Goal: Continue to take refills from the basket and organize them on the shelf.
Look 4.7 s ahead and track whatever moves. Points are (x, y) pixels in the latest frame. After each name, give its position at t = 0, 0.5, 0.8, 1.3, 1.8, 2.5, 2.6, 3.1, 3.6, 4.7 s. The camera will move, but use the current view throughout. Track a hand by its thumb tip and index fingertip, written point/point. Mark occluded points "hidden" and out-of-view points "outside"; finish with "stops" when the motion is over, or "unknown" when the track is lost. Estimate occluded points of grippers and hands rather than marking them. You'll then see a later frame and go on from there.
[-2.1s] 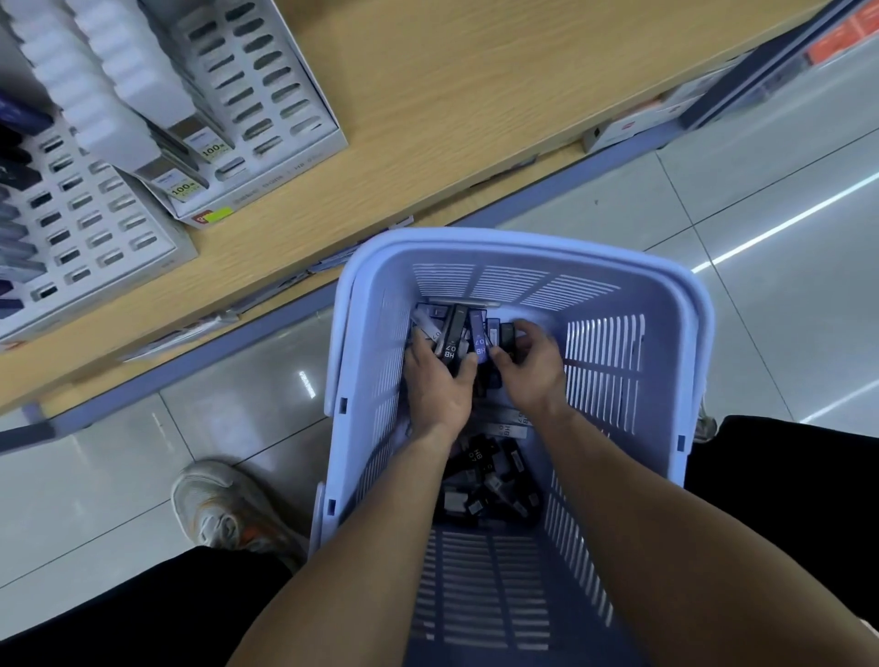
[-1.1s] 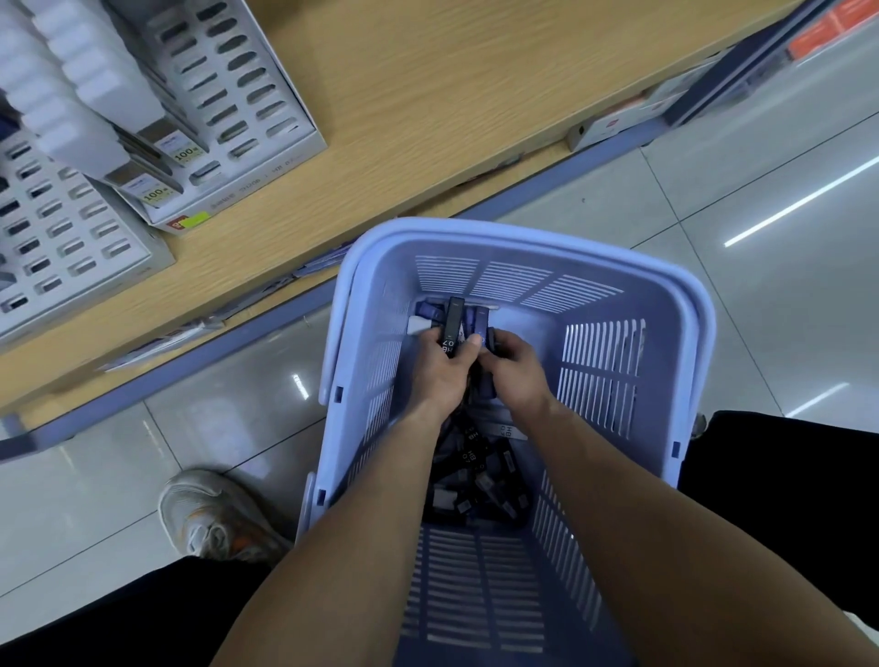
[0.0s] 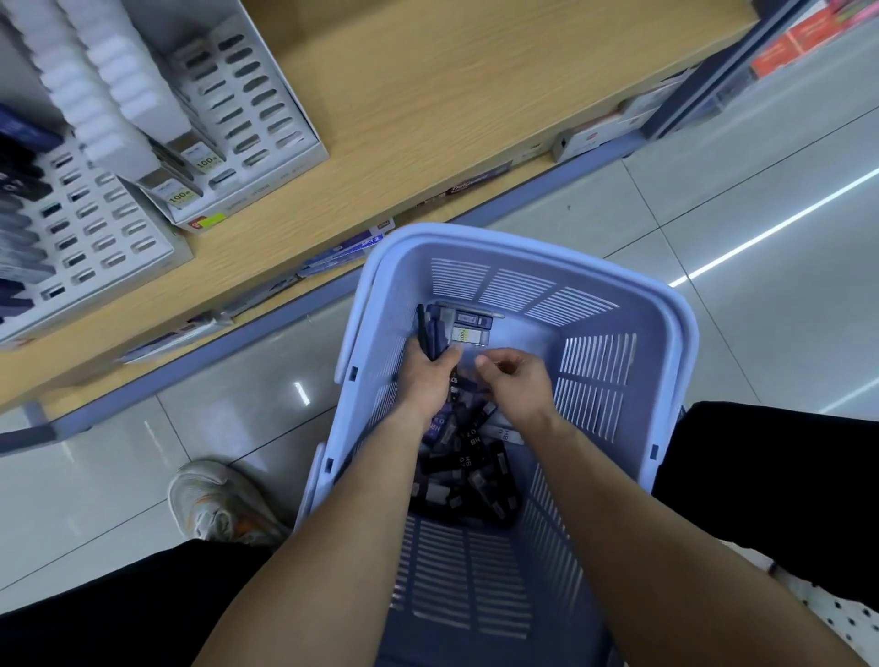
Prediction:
bunch of pencil lead refill cases: (434, 347) (439, 364) (444, 369) (53, 516) outside outside outside outside outside outside
purple refill case: hidden hidden (518, 357) (328, 349) outside outside outside (6, 131) (9, 139) outside
black HB refill case: hidden (458, 404) (466, 432) outside outside outside outside outside outside outside
translucent white refill case: hidden hidden hidden (67, 383) outside outside outside outside outside outside
left hand: (459, 344)/(446, 338) (458, 364)/(446, 360) (470, 366)/(456, 361) (113, 483)/(70, 454) outside outside outside outside outside outside
right hand: (477, 360)/(475, 358) (491, 381)/(487, 392) (504, 348)/(520, 338) (364, 339)/(335, 285) outside outside outside outside outside/(7, 137) outside

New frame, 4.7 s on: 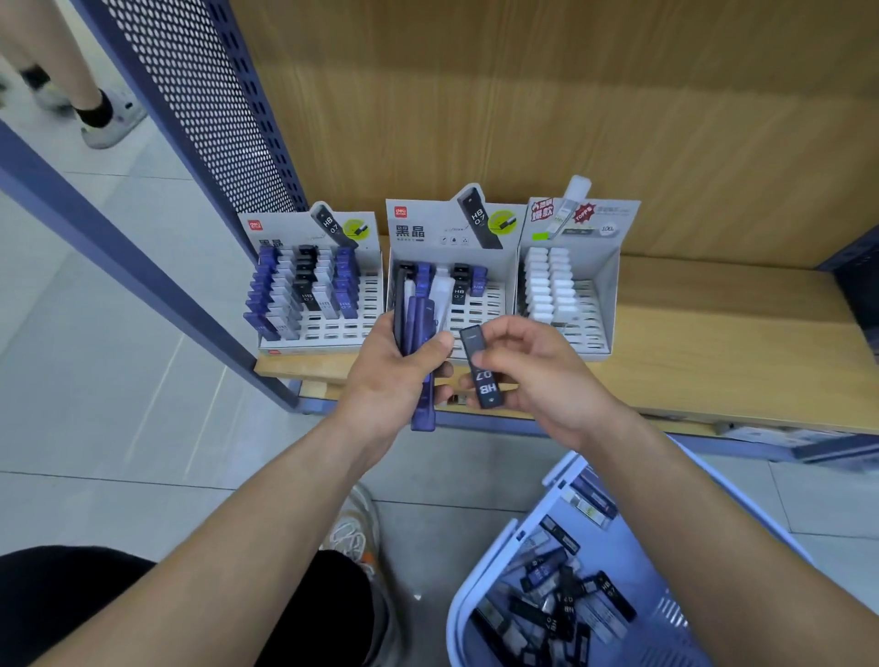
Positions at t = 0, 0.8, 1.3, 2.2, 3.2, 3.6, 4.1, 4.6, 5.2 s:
bunch of pencil lead refill cases: (423, 344) (360, 365) (356, 359) (405, 351) (423, 355) (367, 371) (357, 369) stops
black HB refill case: (481, 367) (467, 291) (463, 293) stops
translucent white refill case: (442, 298) (378, 323) (373, 321) (438, 329) (480, 344) (474, 320) (439, 328) stops
left hand: (447, 334)/(436, 328) (382, 349)/(373, 346) (380, 349)/(370, 345) (432, 344)/(426, 337) (453, 358)/(439, 348) (394, 375)/(381, 371) (381, 367)/(369, 362) (384, 364)/(371, 360) (388, 355)/(378, 356)
right hand: (470, 362)/(474, 352) (475, 282)/(471, 273) (471, 287)/(467, 278) (434, 306)/(435, 321) (494, 331)/(494, 320) (488, 304)/(489, 300) (447, 322)/(442, 319) (443, 327)/(437, 323) (443, 336)/(437, 337)

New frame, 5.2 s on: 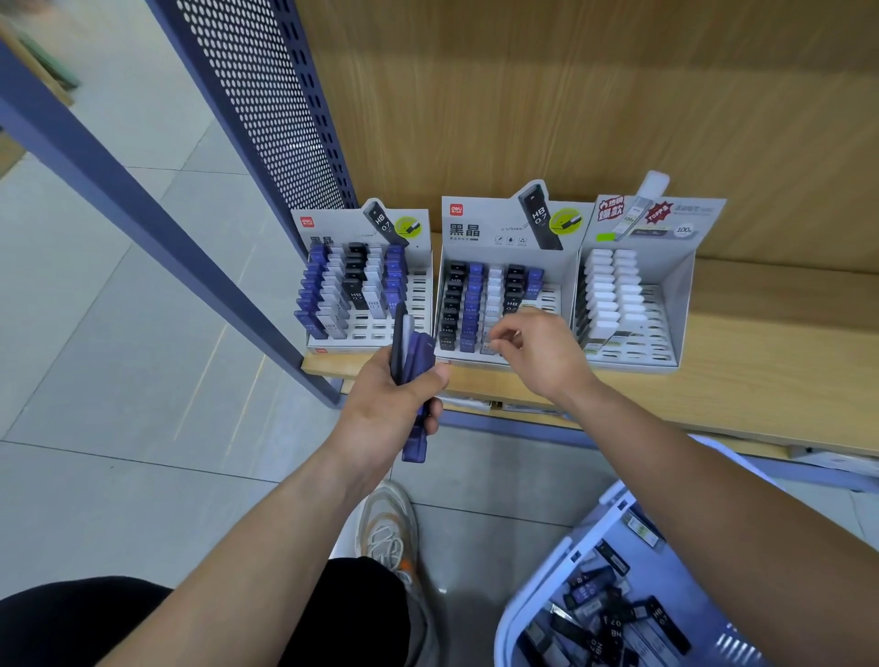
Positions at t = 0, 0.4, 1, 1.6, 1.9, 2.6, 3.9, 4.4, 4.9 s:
bunch of pencil lead refill cases: (415, 374) (446, 379) (482, 374) (464, 367) (439, 375) (429, 373) (473, 378) (488, 382) (488, 379)
purple refill case: hidden (462, 351) (513, 371) (521, 380) (543, 367) (534, 290) stops
purple refill case: hidden hidden hidden hidden hidden hidden (495, 364) (512, 374) (522, 363)
left hand: (444, 363)/(433, 363) (481, 366)/(469, 367) (516, 346)/(516, 360) (495, 356)/(489, 355) (464, 367)/(458, 367) (450, 368)/(445, 368) (509, 377)/(506, 370) (529, 387)/(519, 379) (536, 373)/(525, 372)
right hand: (496, 342)/(489, 343) (484, 333)/(477, 336) (530, 342)/(522, 331) (528, 404)/(511, 363) (536, 363)/(523, 335) (542, 279)/(539, 273) (499, 352)/(498, 347) (509, 364)/(518, 366) (525, 345)/(514, 339)

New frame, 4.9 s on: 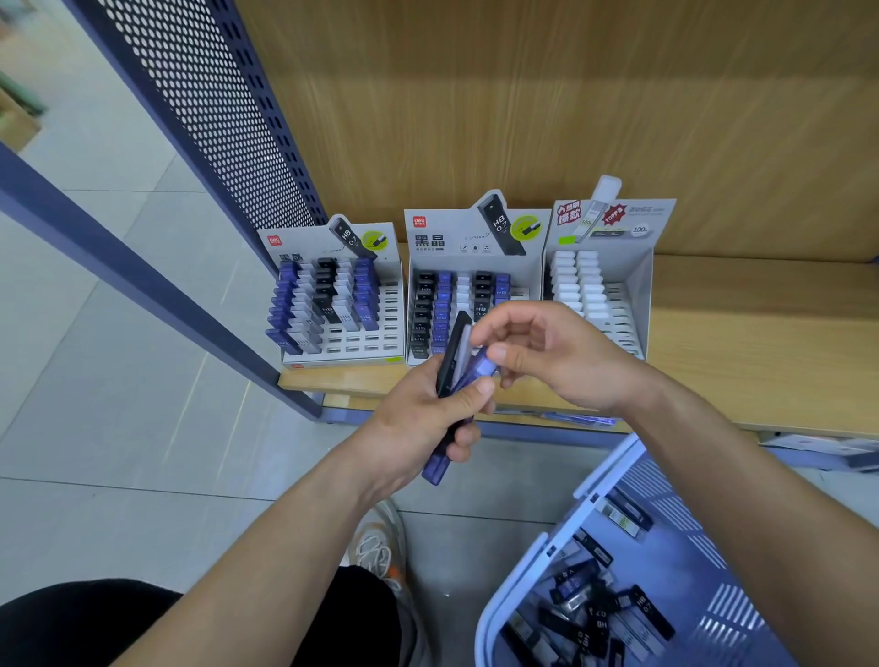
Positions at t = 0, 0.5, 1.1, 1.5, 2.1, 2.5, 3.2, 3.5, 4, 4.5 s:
bunch of pencil lead refill cases: (450, 388) (438, 376) (427, 369) (412, 381) (403, 380) (403, 376) (444, 373) (449, 356) (427, 346) (398, 347)
purple refill case: (477, 371) (488, 375) (490, 360) (503, 314) (506, 303) stops
purple refill case: hidden hidden hidden (412, 431) (404, 429) (405, 426) (448, 415) (464, 404) (464, 395) (450, 399)
translucent white refill case: hidden (449, 334) (436, 336) (420, 351) (410, 351) (407, 346) (455, 343) (459, 347) (435, 335) (404, 342)
black HB refill case: hidden (434, 341) (420, 337) (403, 351) (393, 350) (390, 348) (441, 345) (443, 349) (421, 342) (392, 343)
left hand: (494, 379)/(486, 378) (464, 351)/(465, 361) (458, 357)/(452, 354) (430, 372)/(433, 368) (414, 371)/(422, 369) (415, 368)/(423, 363) (460, 372)/(481, 375) (467, 371)/(488, 369) (439, 357)/(448, 353) (411, 354)/(421, 360)
right hand: (484, 352)/(473, 348) (496, 381)/(495, 364) (505, 361)/(498, 339) (523, 300)/(519, 275) (516, 294)/(508, 288) (502, 304)/(495, 301) (468, 369)/(470, 363) (492, 361)/(493, 341) (472, 380)/(488, 381) (456, 417)/(438, 383)

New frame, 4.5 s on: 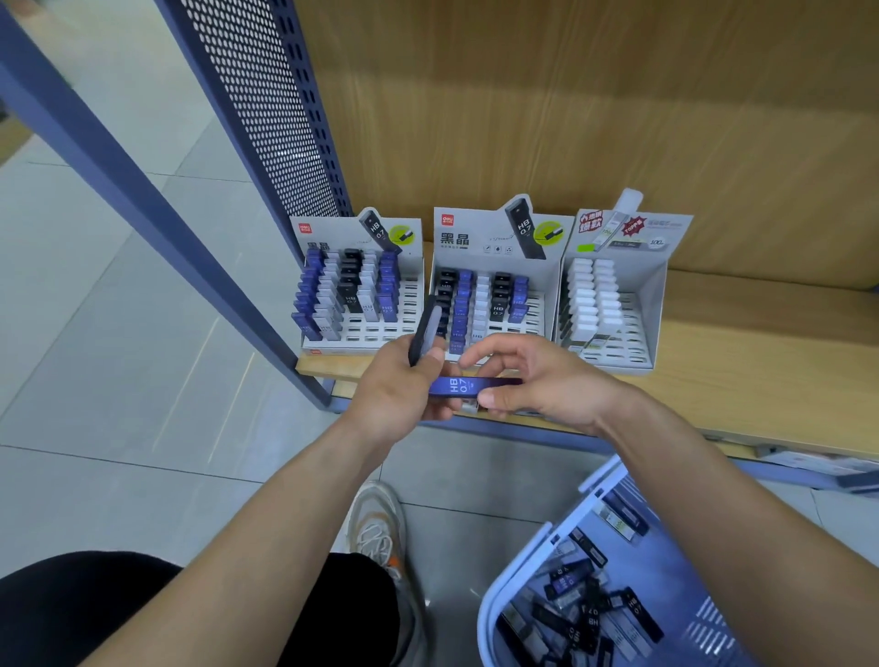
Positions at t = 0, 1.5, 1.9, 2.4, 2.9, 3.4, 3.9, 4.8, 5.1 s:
bunch of pencil lead refill cases: (427, 334) (295, 345) (300, 326) (287, 315) (332, 279) hidden hidden hidden hidden
purple refill case: (474, 386) (402, 308) (390, 312) (387, 316) hidden hidden hidden (387, 315) (387, 315)
translucent white refill case: (433, 330) (309, 339) (310, 331) (299, 314) (345, 282) (477, 277) (573, 342) (538, 298) (551, 279)
black HB refill case: (422, 330) (292, 343) (289, 319) (274, 308) (321, 274) (418, 239) (470, 291) (413, 350) (425, 355)
left hand: (439, 342)/(448, 348) (301, 353)/(321, 373) (301, 331)/(311, 343) (288, 319)/(308, 324) (331, 287)/(352, 285) (436, 257)/(447, 262) (483, 305)/(469, 333) (410, 354)/(405, 356) (424, 360)/(418, 363)
right hand: (478, 404)/(463, 371) (402, 285)/(407, 285) (389, 298)/(390, 296) (380, 305)/(380, 302) (368, 250)/(366, 246) (501, 283)/(489, 268) (573, 335)/(550, 302) (549, 286)/(554, 283) (563, 266)/(557, 257)

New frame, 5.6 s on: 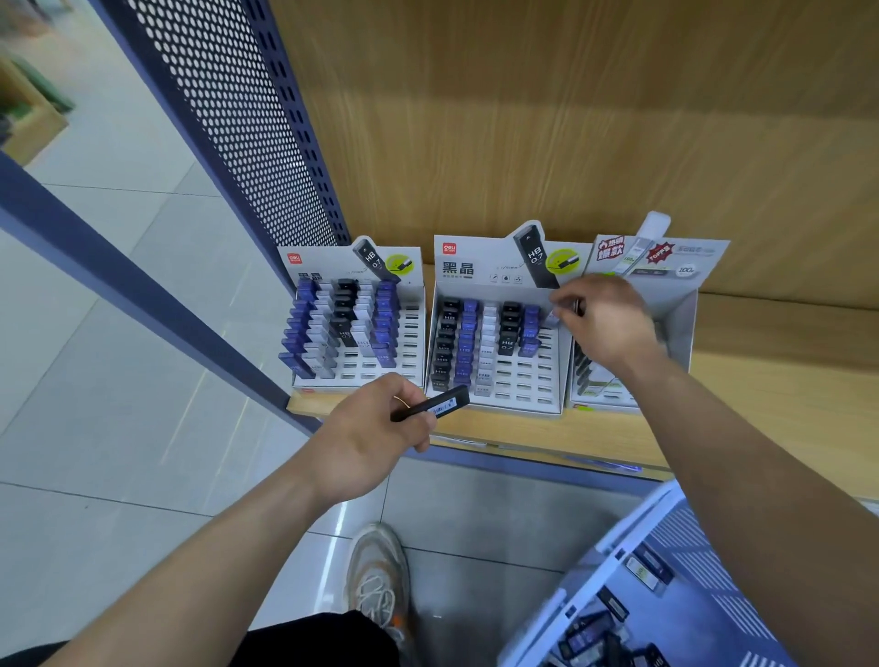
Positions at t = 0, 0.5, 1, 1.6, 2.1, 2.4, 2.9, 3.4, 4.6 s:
black HB refill case: (433, 406) (429, 404) (423, 401) (433, 387) (417, 378) (423, 379) (399, 432) (340, 336) (334, 343)
left hand: (431, 410)/(423, 414) (427, 411)/(421, 413) (414, 414)/(414, 415) (421, 398)/(423, 383) (418, 368)/(409, 366) (395, 355)/(404, 378) (391, 407)/(390, 415) (319, 431)/(305, 393) (311, 417)/(307, 394)
right hand: (561, 308)/(554, 304) (564, 308)/(558, 302) (563, 309)/(555, 306) (541, 306)/(533, 294) (443, 408)/(438, 393) (443, 392)/(419, 389) (390, 385)/(383, 380) (342, 312)/(337, 301) (337, 337)/(333, 329)

